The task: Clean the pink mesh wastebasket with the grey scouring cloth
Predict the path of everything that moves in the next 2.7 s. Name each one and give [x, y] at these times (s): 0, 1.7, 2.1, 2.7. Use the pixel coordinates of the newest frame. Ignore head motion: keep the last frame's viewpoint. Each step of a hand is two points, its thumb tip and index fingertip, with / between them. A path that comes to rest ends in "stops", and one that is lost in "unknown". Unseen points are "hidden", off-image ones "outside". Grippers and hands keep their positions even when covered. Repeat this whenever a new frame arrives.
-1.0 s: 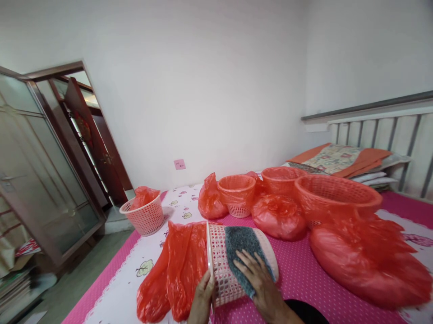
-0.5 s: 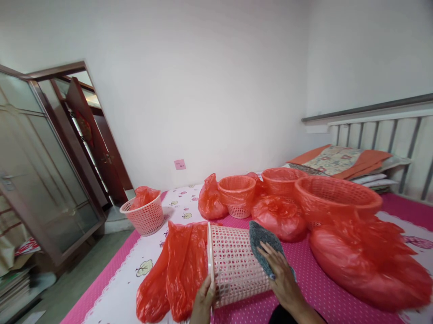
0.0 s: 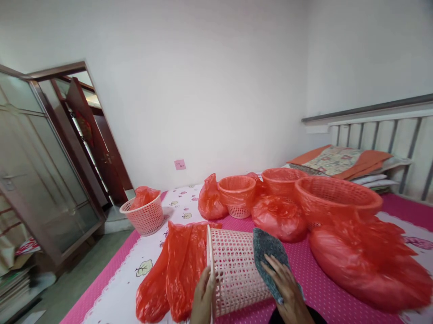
grey scouring cloth: [271, 258] [266, 240] [253, 234] [229, 234]
right hand: [273, 283]/[260, 263] [258, 241]/[252, 230] [240, 238]/[235, 227] [222, 250]/[213, 233]

